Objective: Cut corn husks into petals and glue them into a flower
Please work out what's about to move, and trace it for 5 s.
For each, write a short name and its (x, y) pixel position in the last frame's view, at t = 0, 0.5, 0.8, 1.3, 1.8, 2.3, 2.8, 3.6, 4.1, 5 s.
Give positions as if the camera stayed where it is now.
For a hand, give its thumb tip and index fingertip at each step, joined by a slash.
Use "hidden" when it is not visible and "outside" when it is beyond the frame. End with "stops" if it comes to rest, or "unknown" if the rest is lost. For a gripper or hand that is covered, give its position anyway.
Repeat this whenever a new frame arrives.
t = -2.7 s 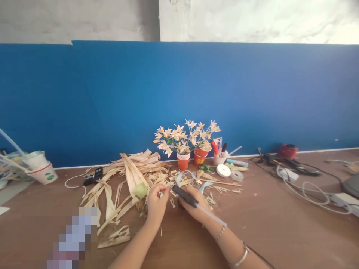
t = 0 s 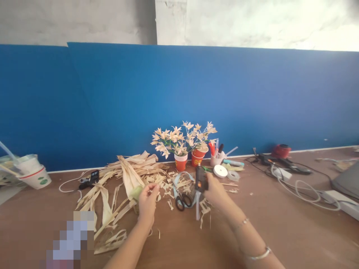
black hot glue gun: (200, 180) (223, 186) (226, 193) stops
small corn husk flower in progress: (158, 184) (155, 183) (154, 183) (155, 183) (162, 186) (163, 187) (165, 189) (167, 189) stops
small corn husk petal: hidden hidden hidden (162, 195) (165, 189) (164, 189) (166, 189) (169, 186) (170, 186) hidden
right hand: (204, 190)/(202, 180) (221, 192)/(217, 187) (166, 196)/(160, 196) (167, 195)/(164, 197) (166, 192)/(166, 194) (167, 192)/(166, 195) (167, 190)/(167, 192) (172, 186)/(172, 188) (173, 186)/(172, 187) (172, 180)/(168, 178)

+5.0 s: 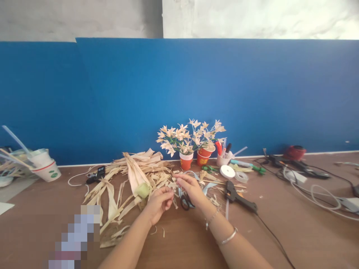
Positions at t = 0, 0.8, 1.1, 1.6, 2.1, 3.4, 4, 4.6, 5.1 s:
black hot glue gun: (234, 195) (234, 195) (234, 195) (234, 195) (234, 195) (216, 184) (184, 194) stops
left hand: (175, 193)/(172, 194) (177, 189)/(175, 187) (177, 190)/(175, 190) (177, 191)/(175, 192) (177, 190)/(175, 190) (172, 186)/(171, 190) (168, 186)/(169, 188) stops
right hand: (177, 179)/(173, 177) (176, 180)/(177, 183) (175, 181)/(176, 185) (175, 182)/(177, 186) (176, 181)/(177, 184) (212, 188)/(210, 185) (180, 197)/(179, 200) stops

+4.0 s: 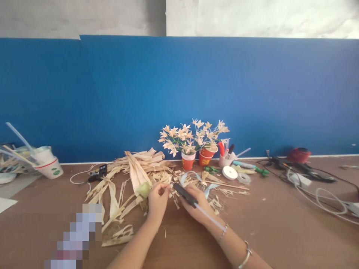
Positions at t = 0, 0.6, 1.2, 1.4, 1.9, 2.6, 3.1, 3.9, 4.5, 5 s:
black hot glue gun: (186, 195) (185, 196) (185, 196) (185, 196) (185, 196) (184, 196) (189, 197) (233, 194) stops
small corn husk flower in progress: (169, 185) (170, 185) (170, 185) (170, 185) (170, 185) (170, 185) (172, 186) (156, 177) (158, 178) (168, 185)
small corn husk petal: hidden hidden hidden hidden hidden hidden hidden hidden (161, 203) (171, 182)
left hand: (169, 187)/(170, 188) (169, 186)/(171, 189) (169, 187)/(171, 190) (169, 187)/(171, 190) (169, 186)/(171, 189) (169, 186)/(171, 189) (171, 188)/(172, 191) (157, 180)/(157, 181) (160, 180)/(160, 182) (165, 188)/(168, 187)
right hand: (182, 198)/(181, 200) (183, 199)/(182, 202) (183, 199)/(183, 202) (183, 199)/(183, 202) (183, 200)/(183, 203) (183, 200)/(182, 202) (184, 202)/(186, 203) (204, 192)/(200, 193) (164, 202)/(162, 204) (174, 184)/(171, 186)

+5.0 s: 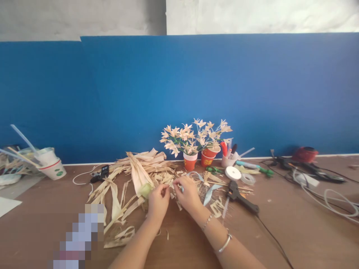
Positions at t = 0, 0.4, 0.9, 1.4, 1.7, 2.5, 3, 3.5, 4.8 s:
left hand: (168, 189)/(170, 188) (168, 189)/(171, 189) (169, 190)/(172, 190) (169, 188)/(171, 188) (172, 188)/(168, 183) (171, 188)/(170, 188) (171, 188)/(169, 188) (174, 187)/(169, 186) (176, 187)/(172, 190)
right hand: (176, 185)/(174, 187) (176, 184)/(174, 186) (175, 184)/(174, 184) (178, 182)/(176, 184) (177, 181)/(175, 184) (176, 182)/(175, 186) (175, 183)/(175, 186) (177, 180)/(176, 184) (237, 195)/(236, 188)

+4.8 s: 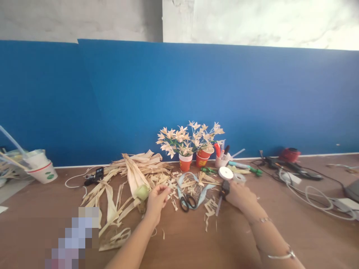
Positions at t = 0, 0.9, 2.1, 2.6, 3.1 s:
black hot glue gun: (227, 189) (191, 187) (188, 196) stops
right hand: (229, 193)/(229, 187) (187, 189)/(190, 192) (183, 197)/(187, 203) stops

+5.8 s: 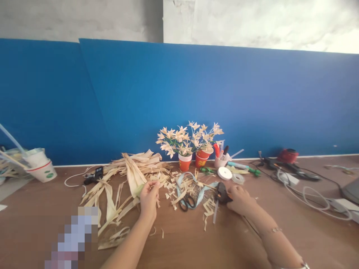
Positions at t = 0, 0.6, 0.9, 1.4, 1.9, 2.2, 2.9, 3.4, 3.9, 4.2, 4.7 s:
small corn husk flower in progress: (158, 179) (154, 176) (156, 177) (162, 183) (162, 183) (164, 183) (166, 184) stops
small corn husk petal: hidden hidden (160, 195) (164, 186) (164, 185) (165, 183) (168, 181) (168, 181) (168, 181) hidden hidden
left hand: (160, 182)/(157, 185) (155, 180)/(153, 183) (157, 180)/(154, 183) (162, 183)/(160, 186) (162, 182)/(160, 186) (164, 183)/(160, 185) (167, 185)/(163, 189) (168, 185)/(164, 190) (168, 185)/(165, 190) (170, 188)/(166, 191) (170, 187)/(165, 184)
right hand: (231, 200)/(227, 192) (160, 195)/(156, 197) (164, 197)/(161, 198) (165, 185)/(165, 187) (166, 186)/(165, 183) (167, 185)/(166, 185) (172, 182)/(169, 184) (172, 183)/(170, 184) (172, 182)/(170, 181) (174, 176)/(171, 175) (172, 178)/(171, 181)

